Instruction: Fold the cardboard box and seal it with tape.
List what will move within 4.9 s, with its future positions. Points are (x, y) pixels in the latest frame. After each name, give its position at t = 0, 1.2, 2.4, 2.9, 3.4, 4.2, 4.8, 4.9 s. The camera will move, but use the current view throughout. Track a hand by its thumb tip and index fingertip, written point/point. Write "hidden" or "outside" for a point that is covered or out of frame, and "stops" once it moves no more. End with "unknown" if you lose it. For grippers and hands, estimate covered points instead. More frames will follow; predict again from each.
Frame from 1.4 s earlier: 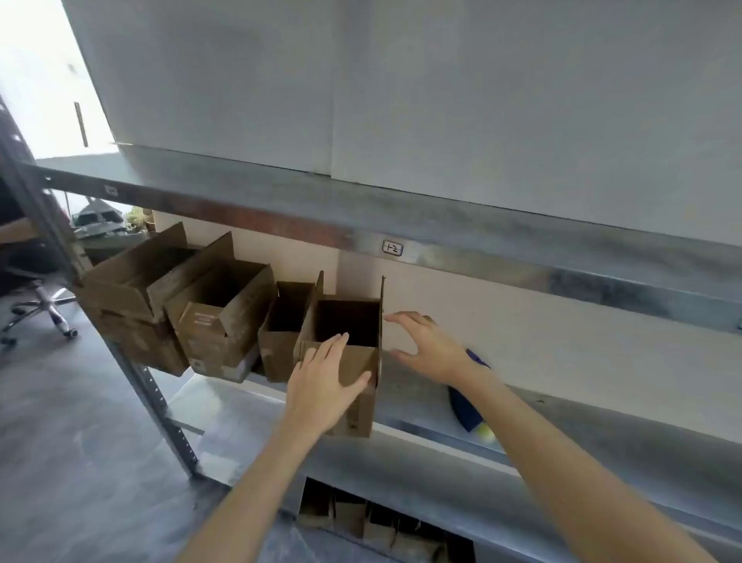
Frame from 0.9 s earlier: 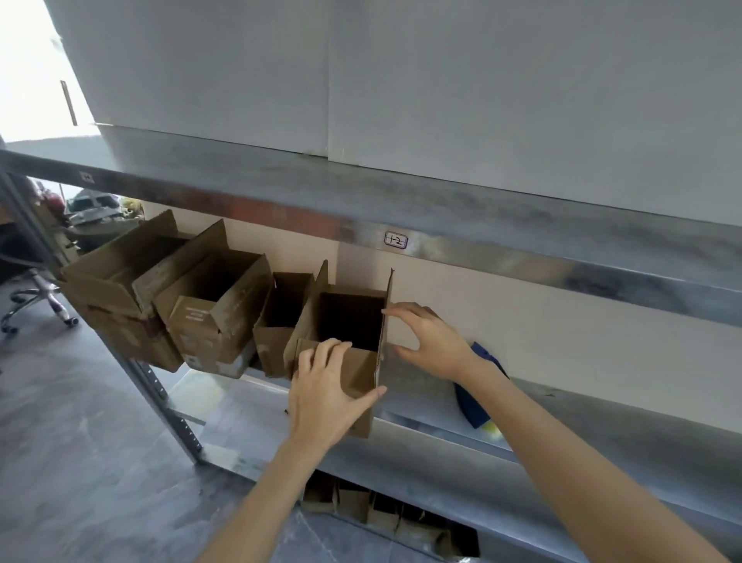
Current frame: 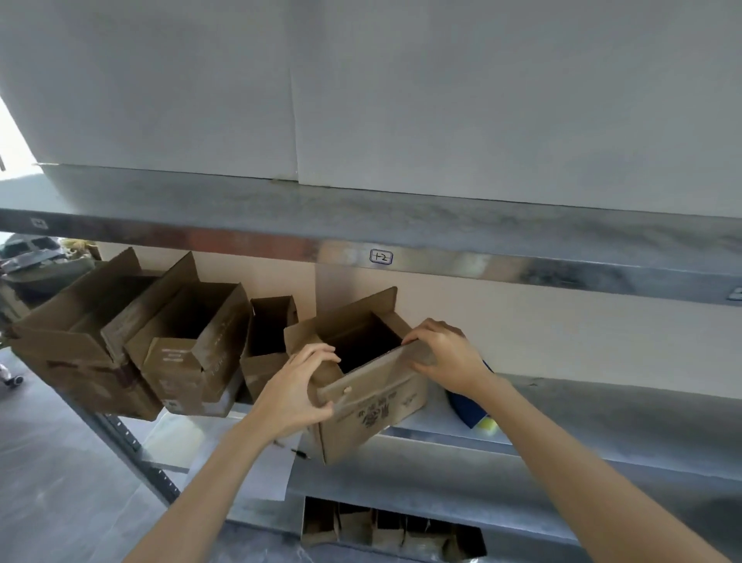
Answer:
brown cardboard box with black print: (362, 377) (377, 367) (385, 369) (384, 367) (384, 371) (395, 365) stops
left hand: (338, 403)/(342, 362) (344, 370)/(339, 354) (342, 369)/(323, 331) (346, 367)/(319, 300) (347, 364)/(346, 338) (377, 360)/(371, 337) stops
right hand: (410, 360)/(404, 343) (420, 361)/(419, 351) (436, 366)/(446, 340) (430, 366)/(454, 304) (427, 359)/(434, 342) (419, 354)/(428, 336) (487, 347)/(479, 349) (492, 365)/(492, 363)

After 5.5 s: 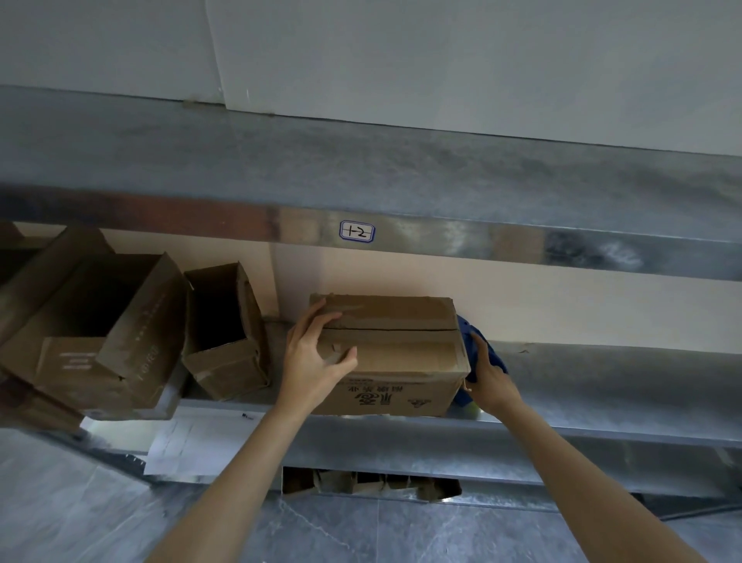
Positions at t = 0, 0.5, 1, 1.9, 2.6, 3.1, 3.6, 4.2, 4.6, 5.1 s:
brown cardboard box with black print: (385, 353) (386, 354) (387, 356) (393, 369) (386, 369) (388, 377) stops
blue tape dispenser: (475, 358) (483, 356) (524, 355) (386, 348) (393, 363) (379, 441) (367, 463) (412, 420) (514, 418) (641, 445)
left hand: (356, 349)/(344, 317) (356, 350)/(345, 319) (354, 350)/(345, 320) (364, 353)/(340, 316) (342, 335)/(337, 306) (337, 323)/(353, 297) (338, 337)/(355, 316) (332, 322)/(343, 319) (309, 306)/(311, 301) (290, 305)/(297, 295)
right hand: (465, 379)/(480, 333) (460, 379)/(471, 323) (505, 340)/(510, 306) (392, 332)/(377, 297) (395, 324)/(382, 291) (395, 358)/(372, 325) (387, 378)/(364, 339) (389, 378)/(367, 337) (427, 367)/(403, 330) (478, 371)/(454, 338)

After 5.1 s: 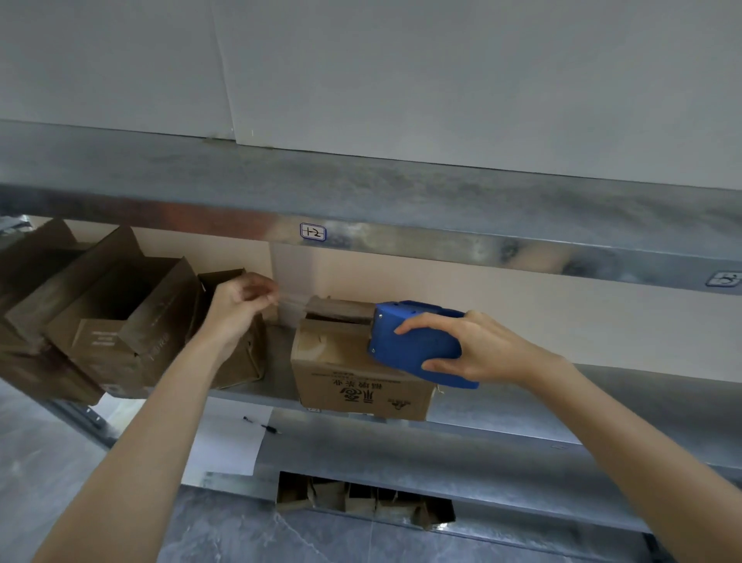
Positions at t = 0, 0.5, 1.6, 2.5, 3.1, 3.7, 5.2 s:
brown cardboard box with black print: (362, 366) (362, 366) (356, 353) (360, 350) (361, 350) (357, 344) (381, 345)
blue tape dispenser: (422, 344) (429, 341) (415, 328) (423, 328) (422, 328) (423, 329) (456, 328)
left hand: (274, 299)/(279, 290) (299, 301)/(302, 293) (316, 335)/(294, 279) (286, 317)/(281, 299) (295, 335)/(298, 318) (308, 319)/(308, 305) (362, 345)/(353, 305)
right hand: (423, 359)/(401, 327) (426, 360)/(412, 315) (409, 325)/(400, 304) (409, 329)/(396, 306) (409, 329)/(397, 306) (408, 330)/(396, 306) (450, 332)/(426, 310)

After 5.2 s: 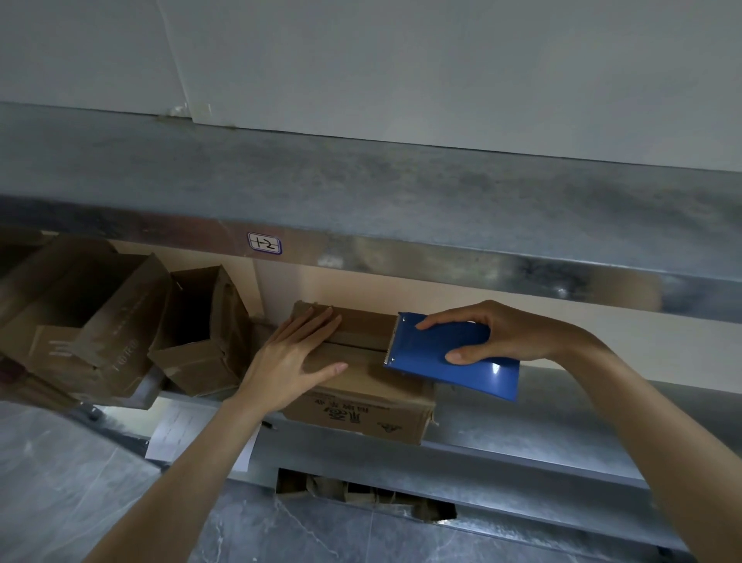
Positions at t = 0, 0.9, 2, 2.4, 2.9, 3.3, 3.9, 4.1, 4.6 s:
brown cardboard box with black print: (359, 375) (374, 371) (380, 369) (371, 370) (358, 375) (352, 376) (347, 378) (347, 378) (354, 376)
blue tape dispenser: (452, 354) (516, 359) (539, 373) (507, 370) (480, 384) (471, 394) stops
left hand: (344, 362)/(338, 313) (354, 389)/(342, 314) (356, 388)/(342, 315) (355, 388)/(341, 315) stops
right hand: (445, 356)/(418, 326) (499, 362)/(471, 332) (522, 376)/(492, 347) (481, 370)/(458, 346) (463, 379)/(457, 345) (460, 404)/(467, 360) (474, 372)/(487, 341) (470, 356)/(473, 330) (446, 358)/(452, 330)

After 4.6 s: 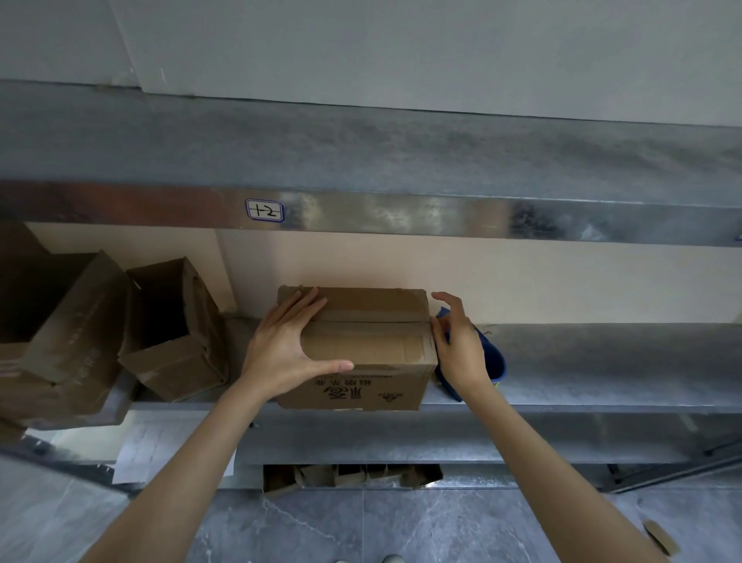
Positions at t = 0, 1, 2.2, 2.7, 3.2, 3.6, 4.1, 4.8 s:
left hand: (353, 362)/(327, 292) (340, 364)/(328, 296) (344, 366)/(320, 295) (334, 339)/(302, 282) (335, 334)/(297, 286) (338, 336)/(312, 286) (335, 342)/(334, 298) (329, 323)/(317, 287)
right hand: (435, 321)/(437, 295) (368, 325)/(354, 297) (364, 331)/(367, 289) (375, 322)/(394, 277) (373, 321)/(385, 290) (368, 327)/(369, 287) (367, 337)/(350, 308) (393, 304)/(395, 272)

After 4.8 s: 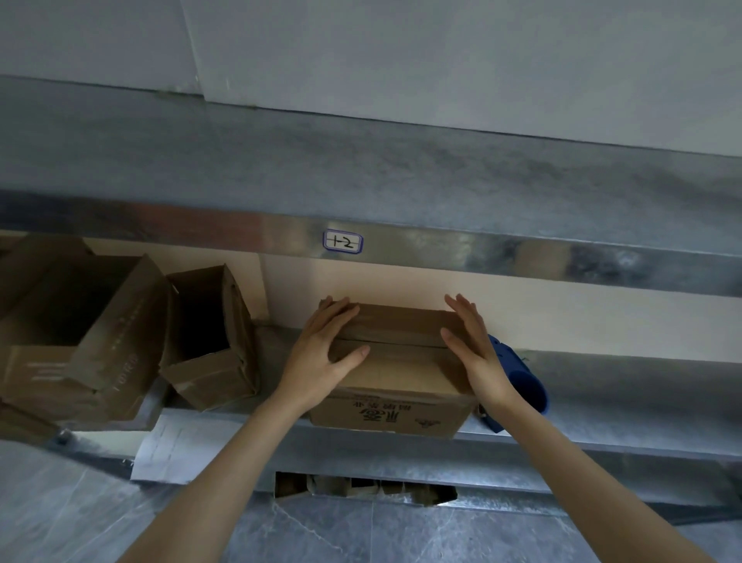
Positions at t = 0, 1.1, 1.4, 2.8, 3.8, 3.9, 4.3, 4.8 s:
brown cardboard box with black print: (394, 369) (388, 364) (398, 371) (419, 373) (412, 371) (413, 371) (412, 371) (400, 383)
left hand: (372, 346)/(359, 306) (338, 363)/(326, 325) (371, 369)/(347, 330) (433, 392)/(386, 349) (448, 390)/(402, 355) (453, 391)/(405, 355) (464, 406)/(412, 355) (431, 428)/(397, 366)
right hand: (440, 330)/(443, 296) (447, 337)/(444, 315) (430, 349)/(420, 316) (492, 404)/(482, 363) (494, 403)/(479, 349) (495, 404)/(479, 350) (503, 395)/(486, 353) (506, 396)/(490, 353)

